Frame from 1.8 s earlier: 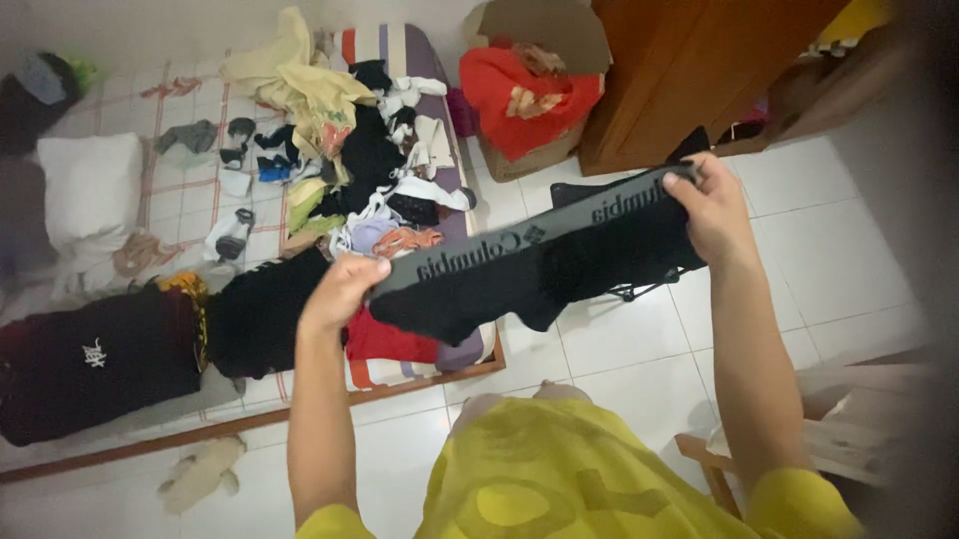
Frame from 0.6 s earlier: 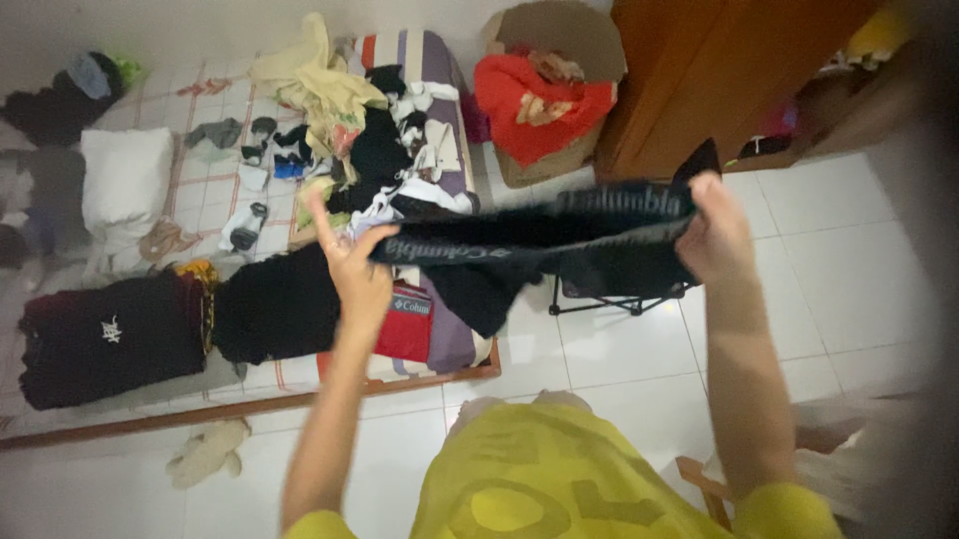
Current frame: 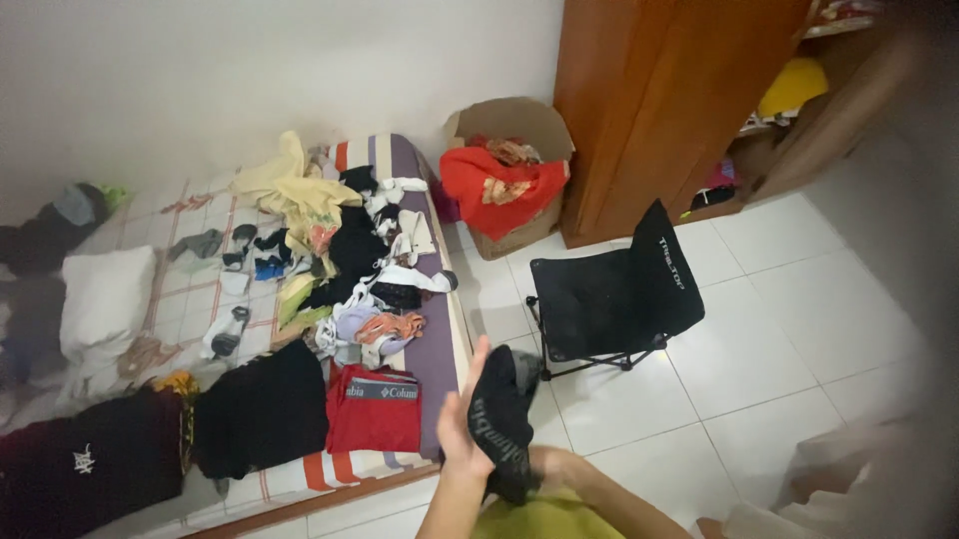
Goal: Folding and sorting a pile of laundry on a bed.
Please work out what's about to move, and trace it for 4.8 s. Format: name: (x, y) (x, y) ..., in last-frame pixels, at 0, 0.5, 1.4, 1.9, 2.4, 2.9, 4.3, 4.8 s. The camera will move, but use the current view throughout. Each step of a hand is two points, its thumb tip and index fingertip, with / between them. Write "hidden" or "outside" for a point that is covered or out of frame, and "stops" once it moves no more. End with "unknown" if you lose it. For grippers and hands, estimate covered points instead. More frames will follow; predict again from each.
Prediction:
black Columbia boxer briefs: (505, 419) (558, 437) (562, 321) (579, 290) (587, 374) (611, 340) (558, 333) (570, 351)
left hand: (453, 398)/(488, 339) (489, 358)/(503, 359) (462, 277)/(452, 272) (459, 269)/(444, 254) (483, 373)/(487, 362) (480, 321)/(475, 311) (474, 403)/(475, 398) (484, 329)/(484, 330)
right hand: (501, 469)/(490, 475) (532, 492)/(540, 510) (698, 297)/(705, 302) (737, 270)/(755, 266) (740, 371)/(718, 366) (764, 309)/(770, 278) (662, 399)/(664, 392) (672, 313)/(666, 309)

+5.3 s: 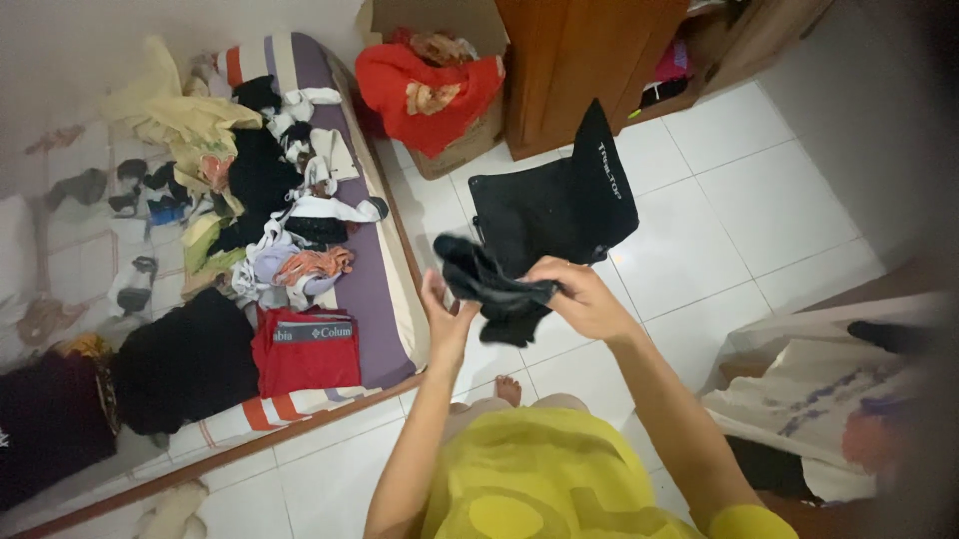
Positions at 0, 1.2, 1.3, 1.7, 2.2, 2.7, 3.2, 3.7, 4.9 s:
black Columbia boxer briefs: (498, 289) (510, 395) (494, 393) (412, 438) (342, 355) (343, 377) (347, 367) (366, 364) (318, 301)
black underwear with small white label: (261, 172) (261, 172) (261, 172) (261, 172) (261, 172) (261, 172) (261, 172) (261, 172) (207, 175)
left hand: (472, 296)/(442, 273) (451, 380)/(458, 382) (434, 397)/(428, 396) (346, 426)/(347, 434) (270, 368)/(266, 361) (314, 357)/(279, 345) (304, 361)/(298, 356) (334, 356)/(314, 354) (295, 278)/(264, 235)
right hand: (536, 290)/(526, 281) (563, 345)/(557, 356) (547, 358)/(547, 366) (448, 391)/(454, 397) (384, 372)/(392, 367) (370, 366)/(383, 347) (355, 335)/(371, 327) (372, 335)/(392, 315) (314, 260)/(322, 252)

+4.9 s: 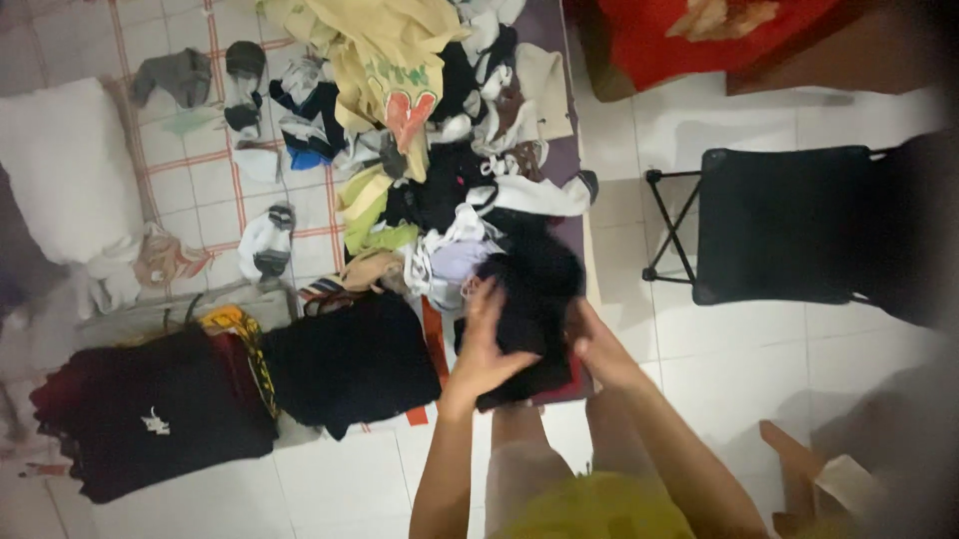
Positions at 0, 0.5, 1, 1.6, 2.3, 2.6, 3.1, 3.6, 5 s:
black underwear with small white label: (532, 292) (577, 351) (725, 413) (865, 419) (892, 444) (901, 450) (912, 513) (921, 453) outside
left hand: (534, 354)/(500, 288) (511, 380)/(506, 359) (539, 407)/(533, 400) (833, 360)/(796, 329) (909, 434)/(865, 387) (884, 489)/(852, 454) (788, 484)/(802, 446) (788, 450)/(801, 434) outside
right hand: (567, 338)/(553, 303) (669, 338)/(628, 295) (938, 424)/outside outside outside/(916, 495) (942, 437)/(905, 403) outside outside outside

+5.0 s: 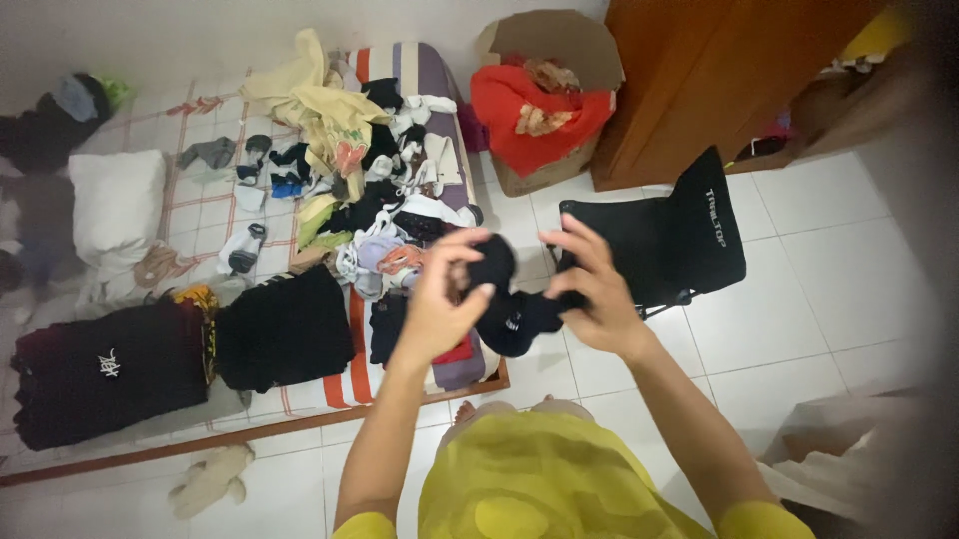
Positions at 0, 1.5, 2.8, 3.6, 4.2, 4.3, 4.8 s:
black underwear with small white label: (509, 299) (510, 332) (439, 307) (465, 275) (460, 277) (465, 276) (488, 289)
left hand: (489, 288)/(473, 258) (474, 324)/(481, 317) (462, 367)/(462, 319) (338, 250)/(324, 237) (299, 234)/(310, 224) (302, 233)/(312, 223) (349, 260)/(334, 254)
right hand: (572, 303)/(556, 289) (549, 323)/(536, 295) (455, 391)/(462, 287) (580, 208)/(570, 204) (570, 240)/(567, 217) (572, 227)/(576, 210) (610, 232)/(611, 208)

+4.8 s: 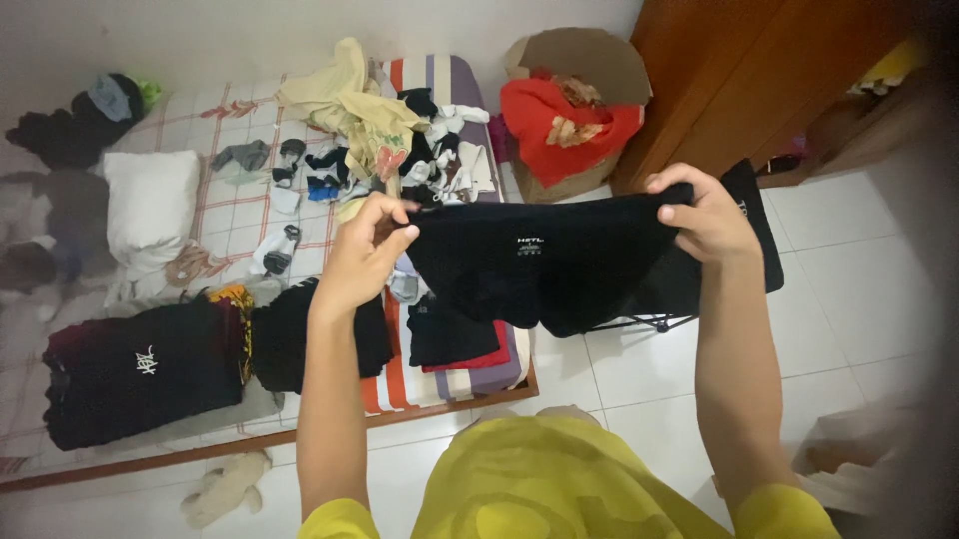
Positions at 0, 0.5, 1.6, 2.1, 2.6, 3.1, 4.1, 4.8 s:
black underwear with small white label: (542, 262) (517, 248) (495, 401) (485, 454) (452, 321) (450, 336) (436, 296) (436, 296)
pale yellow cloth bag: (372, 126) (372, 126) hidden hidden hidden hidden (368, 121) (324, 149)
left hand: (412, 231)/(398, 224) (415, 216)/(416, 204) (471, 380)/(478, 381) (453, 433)/(451, 444) (423, 346)/(421, 354) (426, 348)/(417, 353) (385, 162)/(366, 151) (368, 190)/(386, 192)
right hand: (660, 211)/(660, 189) (609, 189)/(618, 172) (529, 378)/(521, 379) (507, 434)/(517, 442) (492, 343)/(496, 350) (478, 348)/(491, 347) (442, 220)/(441, 214) (414, 210)/(421, 206)

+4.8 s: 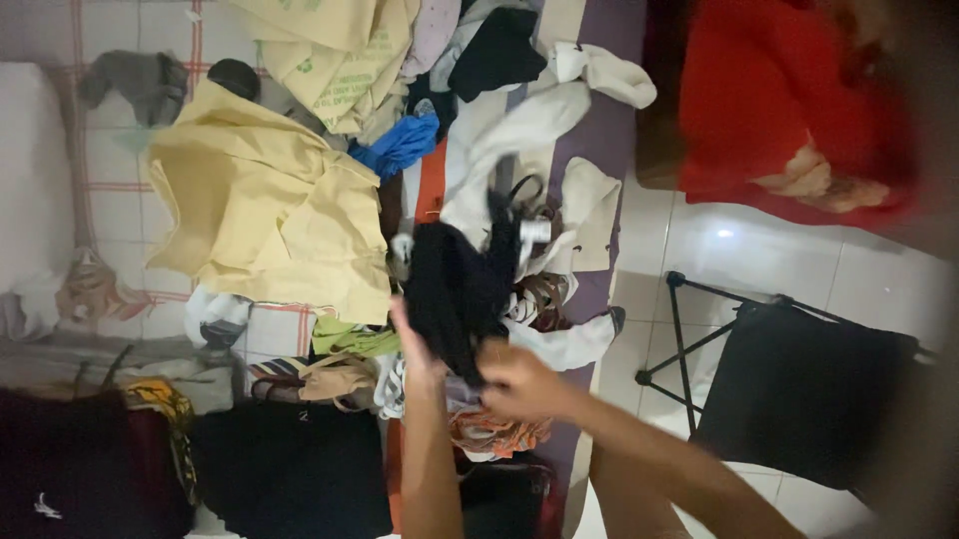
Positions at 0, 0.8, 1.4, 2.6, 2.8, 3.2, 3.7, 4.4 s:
black sports bra: (457, 292) (519, 392) outside outside outside outside outside outside
left hand: (391, 301)/(426, 271) (543, 513)/(461, 397) outside outside outside outside outside outside
right hand: (488, 393)/(503, 384) (554, 443)/(555, 357) outside outside outside outside outside outside

